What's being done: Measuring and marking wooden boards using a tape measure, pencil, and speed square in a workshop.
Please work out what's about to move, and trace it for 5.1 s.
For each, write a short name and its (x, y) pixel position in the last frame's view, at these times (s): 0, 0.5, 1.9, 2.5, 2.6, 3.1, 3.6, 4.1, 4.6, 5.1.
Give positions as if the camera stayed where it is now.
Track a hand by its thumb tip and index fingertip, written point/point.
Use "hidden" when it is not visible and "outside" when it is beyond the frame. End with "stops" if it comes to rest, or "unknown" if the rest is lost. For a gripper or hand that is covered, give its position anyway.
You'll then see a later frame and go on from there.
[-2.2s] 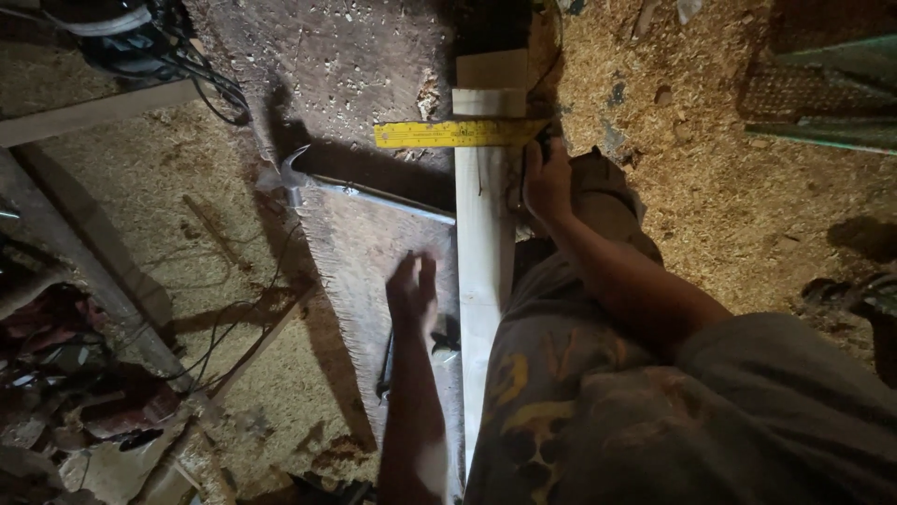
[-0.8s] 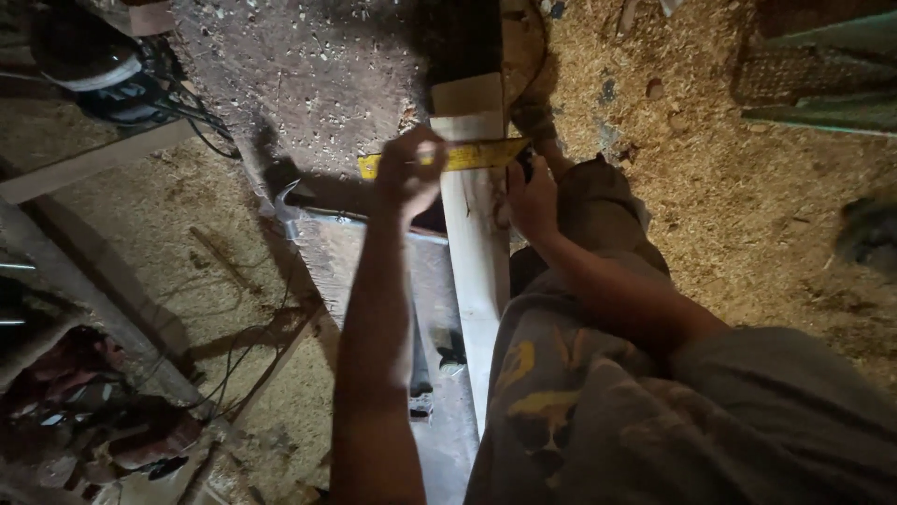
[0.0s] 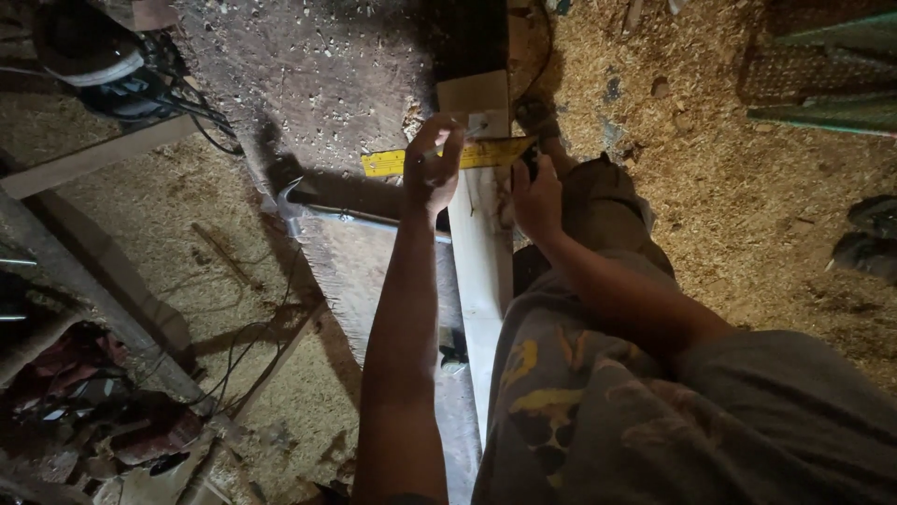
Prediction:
yellow try square with black handle: (479, 154) (487, 151) (482, 139) (489, 164) (569, 163) (568, 281) (567, 400) outside (703, 482) outside
stack of long pale wooden boards: (484, 302) (484, 302) (484, 302) (484, 302) (484, 302) (484, 302) (484, 302) (484, 302) (484, 302) (471, 365)
left hand: (458, 128)/(462, 134) (473, 134)/(475, 134) (469, 127)/(472, 120) (328, 248)/(325, 244) (370, 309)/(371, 308) (465, 414)/(479, 404) (629, 482)/(636, 475) outside (703, 479)/(707, 466) outside
right hand: (517, 161)/(537, 157) (518, 157)/(527, 161) (506, 149)/(527, 148) (534, 168)/(547, 167) (620, 174)/(629, 169) (732, 69)/(722, 44) (599, 400)/(598, 387) outside (532, 500)/outside (520, 494)/outside

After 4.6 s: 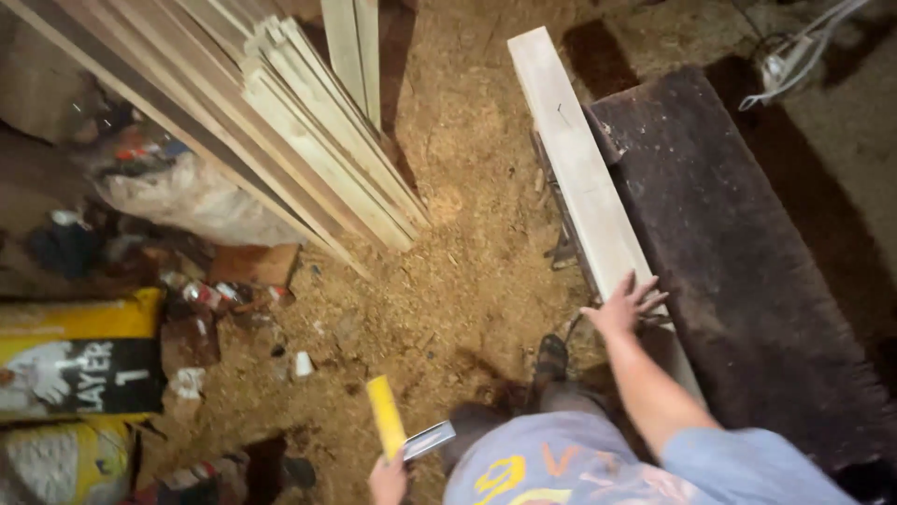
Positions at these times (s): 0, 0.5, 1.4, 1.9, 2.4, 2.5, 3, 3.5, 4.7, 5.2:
yellow try square with black handle: (391, 425) (359, 413) (395, 363) (561, 269) (652, 290) (633, 275) (420, 312) (421, 271) (558, 153) (584, 159)
short pencil: hidden hidden hidden hidden hidden hidden hidden hidden (548, 128) (525, 108)
stack of long pale wooden boards: (625, 281) (623, 277) (641, 288) (887, 309) outside outside (657, 294) (660, 294) (681, 159) (681, 159)
left hand: (402, 450)/(404, 459) (371, 442)/(378, 452) (403, 382)/(407, 391) (558, 299)/(557, 290) (648, 311)/(636, 309) (629, 300)/(620, 301) (423, 336)/(422, 343) (423, 297)/(421, 302) (568, 132)/(560, 138) (538, 111)/(536, 116)
right hand: (581, 312)/(636, 273) (595, 300)/(632, 261) (671, 372)/(679, 357) (761, 504)/(788, 486) outside (863, 488)/outside (654, 339)/(676, 321) (660, 346)/(679, 327) (555, 180)/(561, 168) (612, 170)/(628, 165)

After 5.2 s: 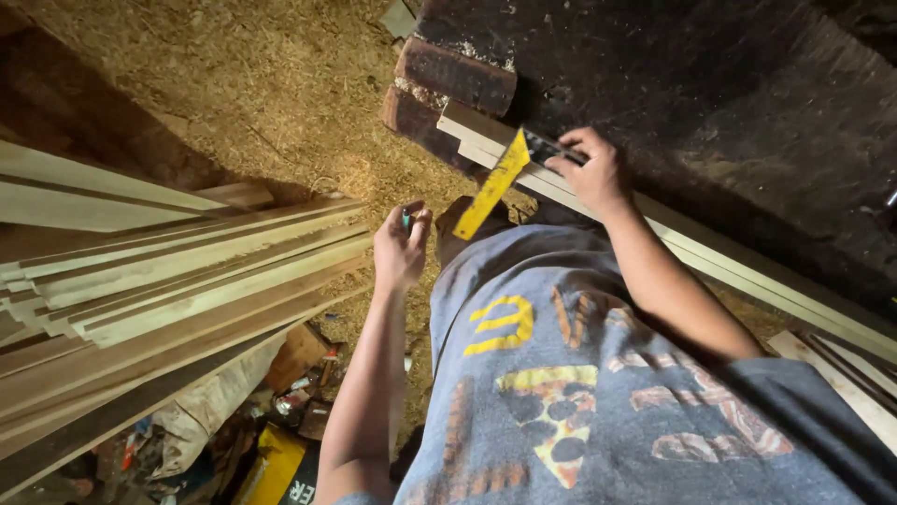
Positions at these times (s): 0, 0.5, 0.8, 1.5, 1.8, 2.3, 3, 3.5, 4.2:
yellow try square with black handle: (505, 171) (504, 175) (503, 177) (508, 176) (503, 178) (505, 175) (506, 170) (500, 177) (486, 172)
short pencil: (408, 217) (390, 221) (390, 221) (497, 164) (452, 216) (463, 209) (459, 211) (456, 212) (421, 216)
left hand: (428, 214)/(423, 204) (407, 220)/(407, 211) (399, 216)/(406, 211) (493, 173)/(498, 154) (469, 212)/(470, 199) (468, 227)/(466, 211) (486, 214)/(482, 195) (465, 221)/(464, 204) (424, 224)/(427, 209)
right hand: (547, 162)/(560, 141) (536, 165)/(559, 135) (537, 167)/(558, 137) (537, 172)/(557, 141) (534, 168)/(555, 139) (533, 167)/(556, 138) (535, 170)/(556, 137) (533, 169)/(554, 138) (519, 164)/(541, 132)

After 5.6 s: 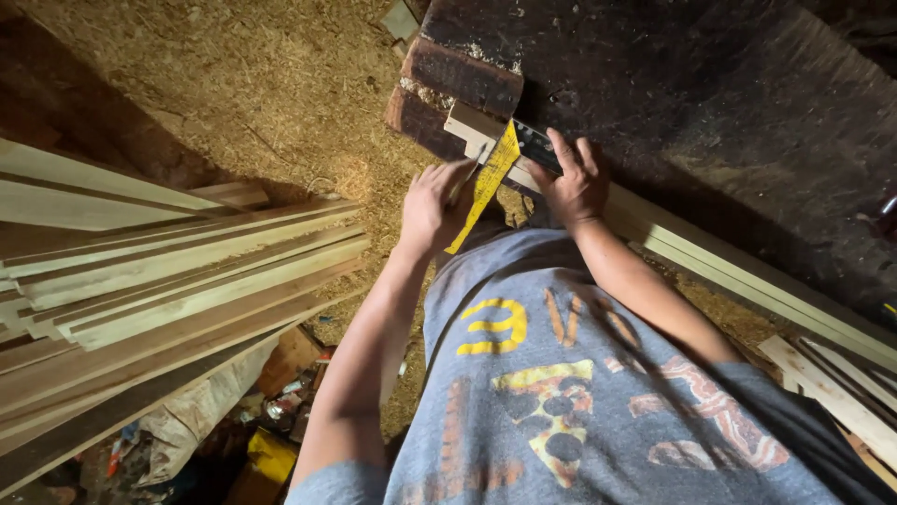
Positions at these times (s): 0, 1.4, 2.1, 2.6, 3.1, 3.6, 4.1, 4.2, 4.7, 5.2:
yellow try square with black handle: (496, 168) (693, 253) (718, 276) (706, 271) (706, 272) (706, 274) (705, 274) (702, 272) (707, 279) (806, 309)
short pencil: (475, 164) (561, 259) (622, 302) (613, 304) (614, 305) (675, 295) (685, 299) (696, 294) (662, 352) (631, 403)
left hand: (473, 184)/(479, 165) (555, 285)/(551, 259) (623, 310)/(621, 297) (617, 311)/(613, 296) (618, 312)/(617, 298) (680, 308)/(677, 286) (687, 310)/(694, 303) (690, 307)/(700, 298) (657, 341)/(661, 322) (632, 413)/(633, 399)
right hand: (524, 166)/(548, 134) (721, 251)/(755, 233) (748, 273)/(772, 249) (740, 269)/(764, 246) (741, 269)/(765, 246) (742, 269)/(766, 246) (738, 270)/(762, 247) (732, 270)/(760, 247) (741, 273)/(768, 252) (839, 321)/(876, 312)

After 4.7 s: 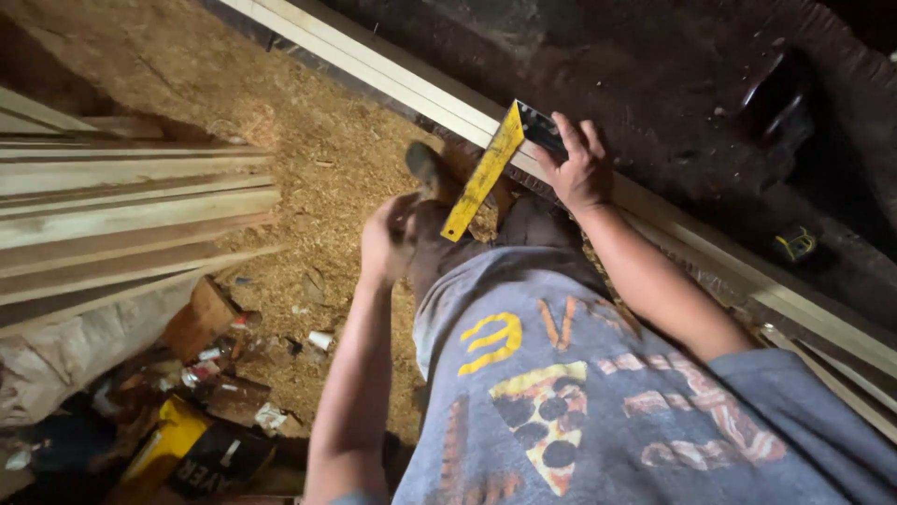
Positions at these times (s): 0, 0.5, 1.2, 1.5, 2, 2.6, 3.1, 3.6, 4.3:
yellow try square with black handle: (496, 156) (636, 208) (701, 259) (703, 255) (721, 263) (715, 260) (715, 262) (710, 256) (707, 265)
short pencil: (437, 238) (415, 308) (522, 350) (571, 333) (581, 330) (591, 329) (601, 322) (733, 257) (711, 282)
left hand: (419, 217)/(425, 195) (416, 319)/(419, 304) (523, 358)/(523, 344) (580, 337)/(572, 326) (589, 335)/(581, 324) (596, 335)/(593, 322) (610, 331)/(606, 317) (732, 275)/(729, 257) (706, 306)/(709, 290)
right hand: (534, 147)/(555, 115) (674, 223)/(709, 206) (738, 259)/(774, 238) (741, 248)/(764, 227) (756, 264)/(785, 237) (750, 255)/(780, 232) (751, 256)/(778, 233) (740, 256)/(768, 229) (740, 259)/(773, 236)

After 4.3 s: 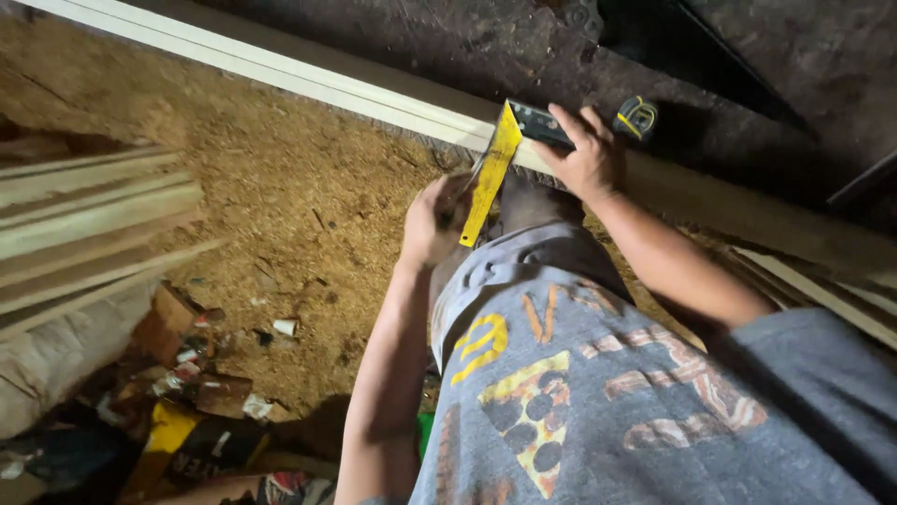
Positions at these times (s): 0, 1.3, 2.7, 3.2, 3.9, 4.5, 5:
yellow try square with black handle: (499, 157) (755, 250) (751, 229) (743, 223) (743, 224) (701, 217) (720, 240)
short pencil: (475, 170) (550, 336) (641, 314) (772, 239) (761, 240) hidden hidden
left hand: (477, 199)/(477, 179) (554, 341)/(547, 327) (655, 314)/(647, 298) (779, 251)/(777, 231) (765, 254)/(771, 236) (560, 320)/(555, 309) (546, 353)/(543, 346)
right hand: (535, 143)/(553, 106) (797, 254)/(844, 237) (792, 216)/(823, 187) (781, 217)/(810, 187) (776, 220)/(810, 187) (753, 190)/(777, 164) (772, 222)/(802, 195)

